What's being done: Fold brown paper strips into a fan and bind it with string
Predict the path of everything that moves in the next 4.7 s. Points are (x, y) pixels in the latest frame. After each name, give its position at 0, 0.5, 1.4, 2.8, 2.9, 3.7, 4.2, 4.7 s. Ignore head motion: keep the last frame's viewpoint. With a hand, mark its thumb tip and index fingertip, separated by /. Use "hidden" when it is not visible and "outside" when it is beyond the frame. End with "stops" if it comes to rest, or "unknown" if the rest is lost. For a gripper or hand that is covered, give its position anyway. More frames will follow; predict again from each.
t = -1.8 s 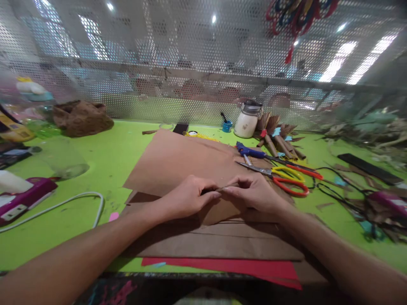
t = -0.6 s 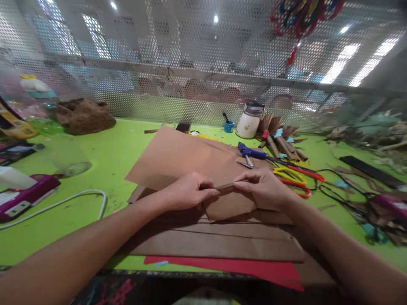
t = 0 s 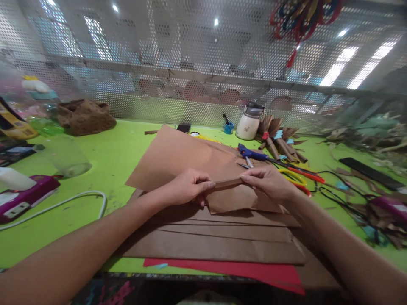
pleated brown paper strip: (230, 195) (230, 194) (228, 194) (217, 198) stops
left hand: (220, 185)/(212, 197) (220, 187)/(211, 196) (223, 183)/(227, 187) (216, 189)/(213, 190) (215, 188)/(211, 191) (206, 189)/(208, 195) (204, 192)/(207, 196) (206, 193)/(207, 197)
right hand: (241, 179)/(240, 186) (241, 178)/(239, 187) (238, 186)/(225, 186) (220, 191)/(220, 191) (220, 191)/(221, 193) (236, 196)/(231, 198) (241, 202)/(234, 200) (242, 203)/(237, 203)

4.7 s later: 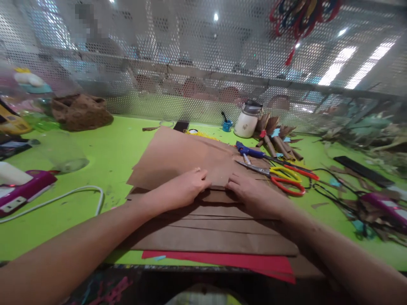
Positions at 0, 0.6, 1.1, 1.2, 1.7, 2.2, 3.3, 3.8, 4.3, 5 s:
pleated brown paper strip: (218, 193) (212, 192) (210, 199) (209, 200) (217, 200) (218, 202) (221, 199) (228, 190) (232, 204) (228, 181)
left hand: (203, 189)/(204, 194) (210, 181)/(208, 188) (216, 186)/(210, 198) (217, 189)/(214, 198) (217, 194)/(215, 198) (217, 196)/(220, 200) (217, 192)/(207, 198) (216, 183)/(208, 191) (220, 198)/(218, 206) (214, 178)/(219, 164)
right hand: (239, 199)/(234, 199) (230, 195)/(221, 188) (227, 196)/(216, 187) (225, 196)/(215, 188) (226, 189)/(222, 193) (226, 195)/(223, 197) (232, 191)/(238, 195) (246, 167)/(247, 177) (237, 211)/(226, 197) (234, 179)/(225, 177)

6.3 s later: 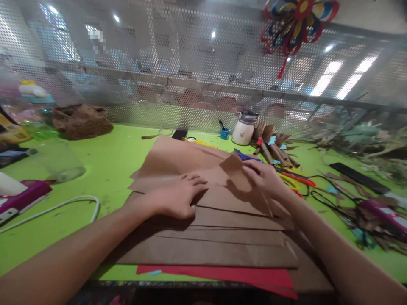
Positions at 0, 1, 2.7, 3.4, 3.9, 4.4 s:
pleated brown paper strip: (236, 172) (217, 194) (215, 204) (215, 203) (215, 196) (213, 207)
large brown paper sheet: (200, 179) (197, 200) (200, 204) stops
left hand: (195, 209)/(212, 187) (222, 218)/(209, 219) (204, 194)/(204, 202) (200, 198)/(202, 205) (208, 197)/(208, 197) unknown
right hand: (244, 169)/(239, 168) (224, 189)/(219, 193) (229, 202)/(228, 207) (229, 205)/(228, 206) (233, 199)/(231, 200) (232, 200)/(227, 199)

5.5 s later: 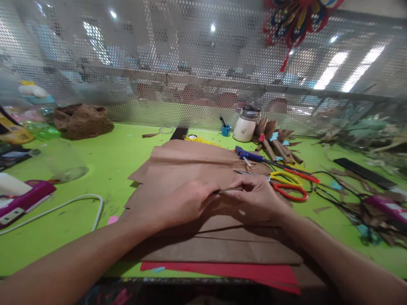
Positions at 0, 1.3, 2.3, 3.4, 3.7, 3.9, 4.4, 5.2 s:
pleated brown paper strip: (223, 198) (223, 188) (231, 193) (215, 199) (214, 200) (213, 199) (215, 198) (212, 204)
left hand: (218, 200)/(214, 203) (214, 181)/(204, 195) (215, 181)/(219, 191) (214, 195)/(210, 196) (212, 197)/(210, 197) (208, 196)/(207, 197) (198, 198)/(200, 203) (214, 190)/(205, 207)
right hand: (227, 194)/(228, 195) (243, 171)/(235, 179) (234, 193)/(230, 191) (219, 197)/(220, 197) (220, 197)/(220, 199) (222, 198)/(221, 199) (231, 198)/(228, 203) (232, 203)/(233, 206)

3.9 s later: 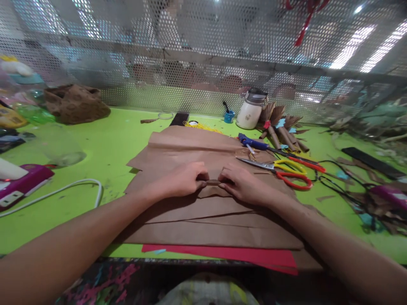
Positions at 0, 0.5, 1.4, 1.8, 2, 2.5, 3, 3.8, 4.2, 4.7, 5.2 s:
pleated brown paper strip: (213, 186) (215, 185) (213, 191) (213, 192) (213, 193) (221, 182) (219, 183) (223, 183) (219, 187) (223, 187) (228, 178)
left hand: (208, 183)/(207, 184) (198, 184)/(200, 189) (215, 177)/(205, 194) (220, 183)/(213, 197) (222, 184)/(218, 197) (225, 185)/(224, 193) unknown
right hand: (222, 185)/(222, 186) (232, 185)/(228, 190) (233, 190)/(234, 193) (234, 188)/(230, 190) (234, 187)/(228, 188) (228, 180)/(228, 187) (228, 183)/(221, 182) (231, 180)/(232, 186) (226, 188)/(220, 193) (230, 183)/(237, 193) (245, 178)/(228, 163)

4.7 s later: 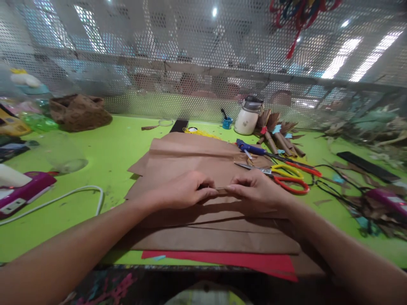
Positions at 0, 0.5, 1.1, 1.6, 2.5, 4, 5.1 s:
pleated brown paper strip: (221, 192) (226, 182) (233, 184) (216, 188) stops
left hand: (218, 191)/(210, 200) (215, 184)/(204, 195) (221, 181)/(221, 188) (219, 191)/(214, 192) (206, 190)/(205, 190) (196, 191)/(199, 196) (209, 191)/(205, 194)
right hand: (228, 187)/(235, 198) (242, 183)/(227, 168) (235, 184)/(225, 183) (218, 193)/(213, 193) (224, 191)/(223, 193) (227, 193)/(219, 195) (226, 194)/(227, 199)

